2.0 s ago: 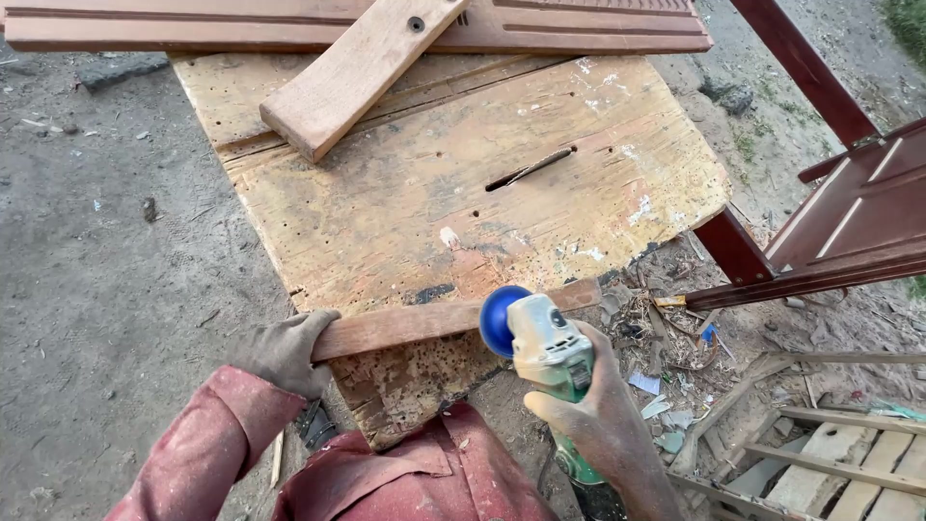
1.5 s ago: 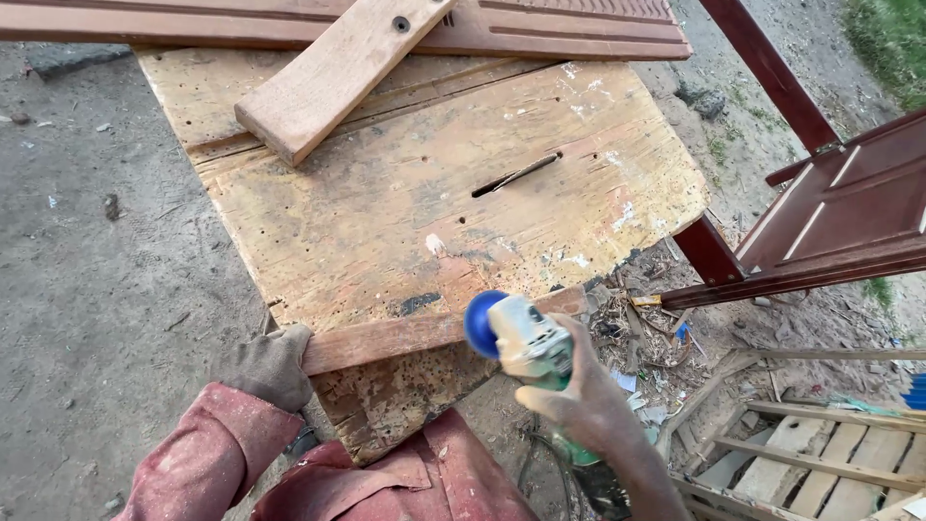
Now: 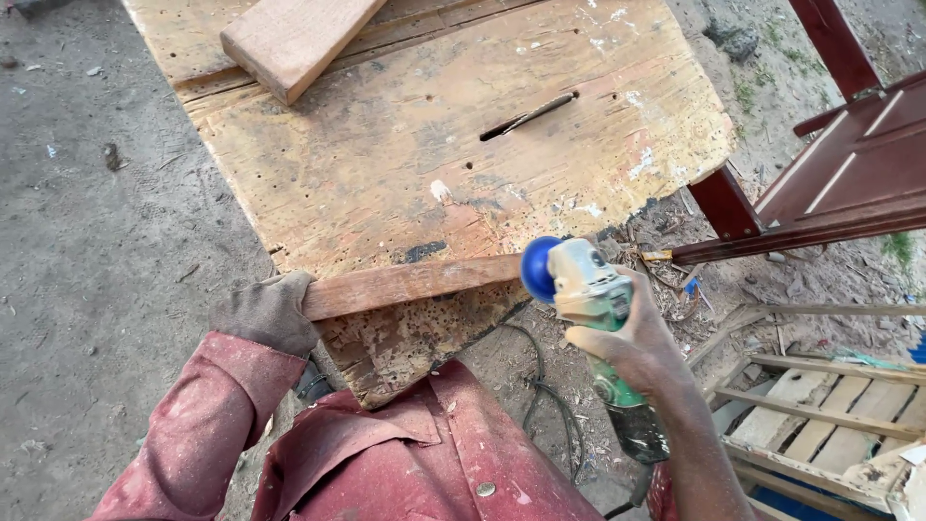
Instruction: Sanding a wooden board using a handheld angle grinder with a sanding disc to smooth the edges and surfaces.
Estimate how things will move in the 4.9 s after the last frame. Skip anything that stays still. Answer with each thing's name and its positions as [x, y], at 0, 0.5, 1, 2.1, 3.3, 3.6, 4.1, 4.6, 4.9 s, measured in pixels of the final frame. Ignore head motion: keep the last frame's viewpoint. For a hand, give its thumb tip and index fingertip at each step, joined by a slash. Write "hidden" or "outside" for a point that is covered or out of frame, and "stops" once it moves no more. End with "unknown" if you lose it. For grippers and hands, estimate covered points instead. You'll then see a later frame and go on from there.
green angle grinder with blue sanding disc: [600, 311] [615, 306] [569, 313] [580, 281] [635, 305] [606, 306] [668, 303] [668, 293] [624, 293]
left hand: [311, 325]/[309, 300] [329, 333]/[316, 295] [333, 325]/[310, 308] [330, 327]/[316, 293] [328, 324]/[307, 309] [322, 324]/[313, 306] [328, 321]/[314, 302] [338, 320]/[320, 294] [341, 325]/[311, 301]
right hand: [576, 339]/[610, 273] [589, 338]/[616, 269] [555, 350]/[567, 275] [562, 314]/[585, 247] [609, 338]/[635, 273] [586, 344]/[607, 274] [647, 329]/[671, 276] [643, 318]/[672, 273] [609, 325]/[621, 260]

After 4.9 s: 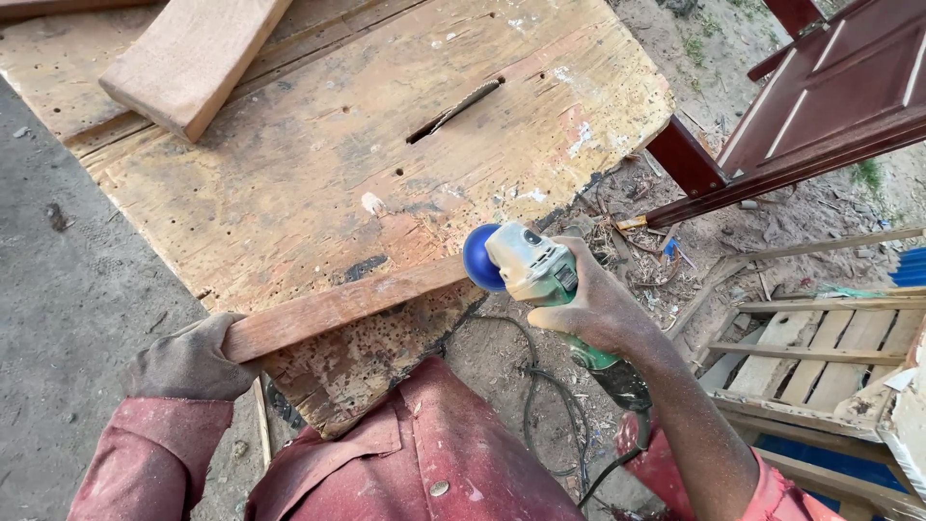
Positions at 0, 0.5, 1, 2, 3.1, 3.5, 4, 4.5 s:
green angle grinder with blue sanding disc: [551, 284] [539, 293] [574, 281] [389, 337] [393, 312] [344, 334] [356, 360] [366, 359]
curved wooden board with two holes: [383, 291] [380, 292] [383, 287] [317, 314] [348, 302] [303, 319] [302, 320] [311, 317]
left hand: [278, 361]/[245, 341] [274, 362]/[245, 337] [267, 367]/[243, 322] [246, 359]/[212, 321] [250, 357]/[224, 324] [263, 357]/[239, 321] [254, 363]/[225, 324] [260, 362]/[229, 324]
right hand: [538, 320]/[548, 249] [519, 340]/[538, 259] [554, 309]/[584, 257] [359, 385]/[379, 293] [378, 358]/[399, 275] [319, 390]/[335, 296] [337, 407]/[354, 310] [347, 399]/[367, 313]

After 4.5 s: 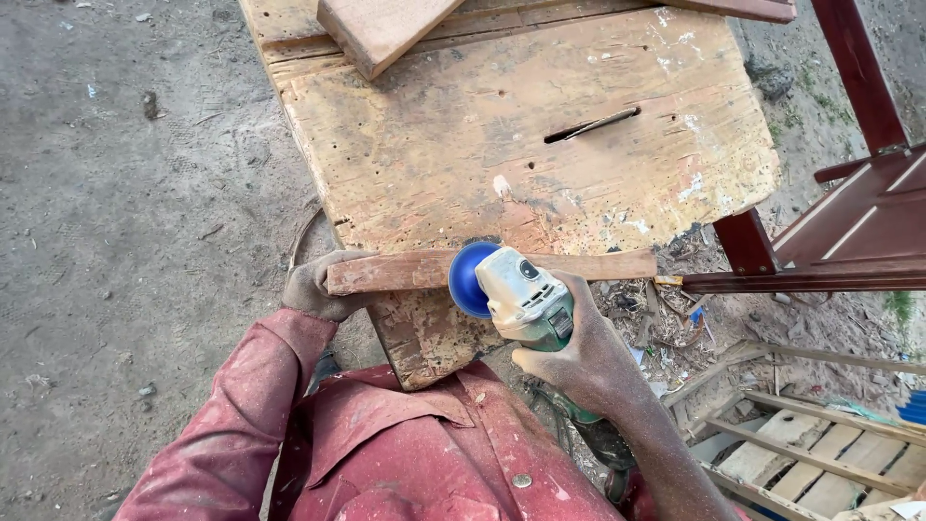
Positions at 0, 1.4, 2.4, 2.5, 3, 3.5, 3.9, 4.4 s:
green angle grinder with blue sanding disc: [540, 320] [523, 299] [523, 281] [530, 279] [529, 303] [521, 299] [530, 310] [638, 305]
curved wooden board with two holes: [441, 269] [419, 270] [420, 269] [425, 267] [424, 268] [421, 267] [428, 270] [481, 267]
right hand: [522, 349]/[542, 279] [501, 337]/[521, 262] [496, 317]/[514, 247] [503, 313]/[521, 245] [511, 341]/[529, 265] [502, 338]/[517, 260] [508, 350]/[531, 266] [618, 332]/[650, 283]

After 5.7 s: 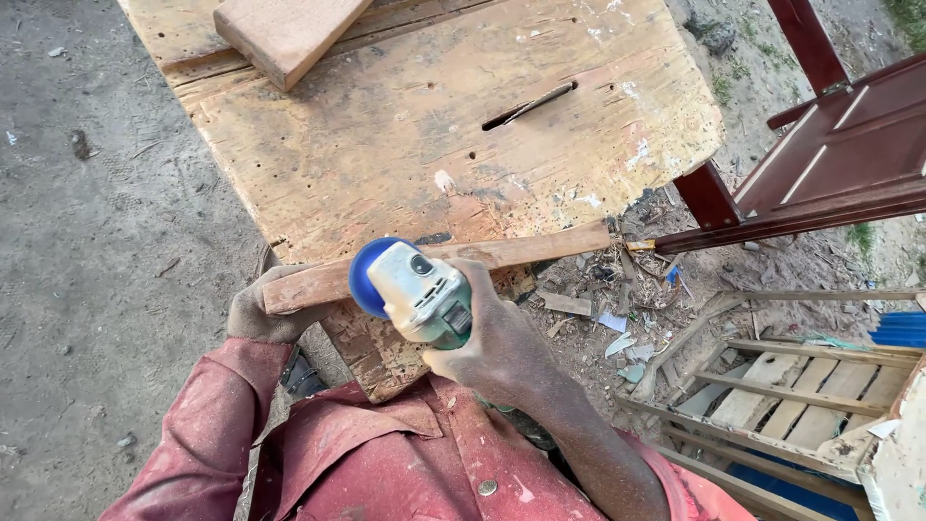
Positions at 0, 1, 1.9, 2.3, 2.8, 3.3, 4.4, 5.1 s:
green angle grinder with blue sanding disc: [438, 316] [524, 279] [432, 288] [417, 283] [436, 289] [441, 299] [592, 280] [472, 316]
curved wooden board with two holes: [470, 255] [431, 261] [352, 276] [343, 279] [354, 277] [362, 273] [440, 257] [459, 251]
left hand: [324, 310]/[325, 273] [332, 304]/[315, 266] [340, 303]/[323, 270] [344, 301]/[327, 271] [344, 299]/[323, 267] [339, 299]/[317, 266] [330, 302]/[312, 268] [339, 302]/[327, 275]
right hand: [426, 353]/[445, 269] [509, 323]/[528, 247] [411, 340]/[428, 253] [404, 333]/[417, 252] [409, 333]/[429, 251] [418, 346]/[435, 260] [568, 308]/[597, 263] [463, 356]/[475, 267]

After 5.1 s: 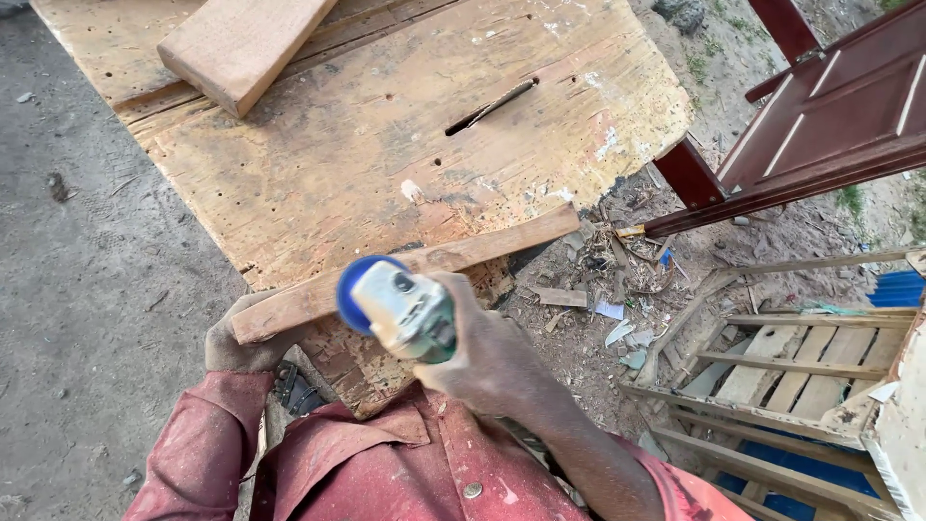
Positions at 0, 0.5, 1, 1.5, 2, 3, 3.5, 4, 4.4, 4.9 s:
green angle grinder with blue sanding disc: [422, 329] [489, 271] [588, 250] [561, 269] [620, 251] [623, 232] [650, 226] [654, 232] [587, 265] [655, 232]
curved wooden board with two holes: [427, 260] [399, 268] [400, 266] [396, 269] [389, 273] [394, 271] [402, 265] stops
right hand: [415, 371]/[423, 280] [475, 315]/[490, 243] [569, 280]/[584, 232] [549, 309]/[561, 237] [607, 285]/[618, 229] [617, 266]/[617, 208] [638, 253]/[647, 202] [632, 259]/[643, 212] [585, 303]/[579, 233] [651, 259]/[660, 214]

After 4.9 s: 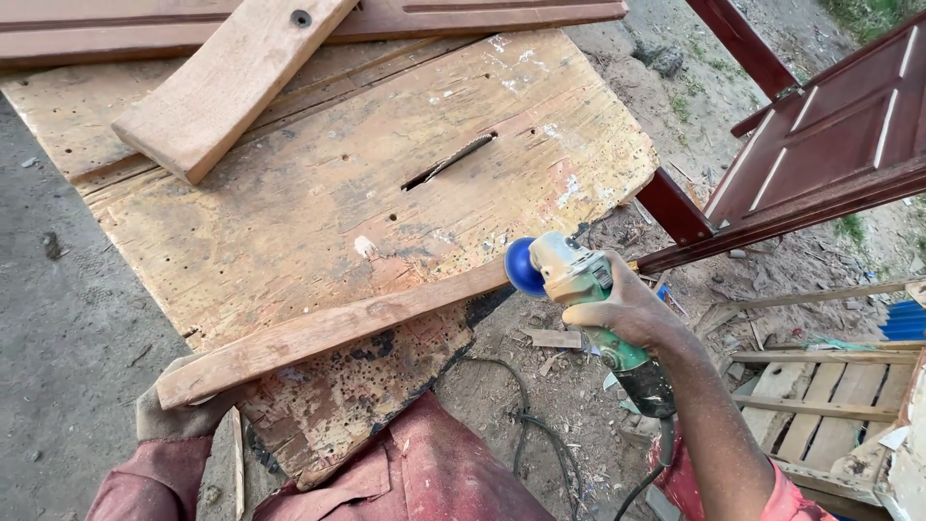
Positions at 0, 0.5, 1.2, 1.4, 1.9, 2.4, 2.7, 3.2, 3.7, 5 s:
green angle grinder with blue sanding disc: [584, 287] [578, 281] [523, 312] [491, 323] [366, 354] [565, 448] [533, 429] [336, 461] [565, 365] [373, 436]
curved wooden board with two holes: [347, 323] [349, 320] [347, 321] [350, 320] [317, 330] [351, 324] [362, 343] [342, 368] [342, 374] [370, 347]
left hand: [247, 369]/[235, 355] [244, 370]/[232, 359] [250, 383]/[239, 357] [253, 381]/[245, 351] [250, 381]/[221, 350] [133, 357]/[163, 347] [175, 407]/[191, 374] [134, 489]/[172, 421] [149, 471]/[185, 409] [147, 450]/[189, 400]
right hand: [579, 316]/[593, 268] [558, 318]/[573, 271] [501, 351]/[518, 291] [465, 360]/[497, 299] [345, 409]/[369, 326] [503, 423]/[541, 374] [496, 446]/[540, 397] [325, 520]/[340, 400] [535, 392]/[573, 338] [364, 486]/[377, 385]

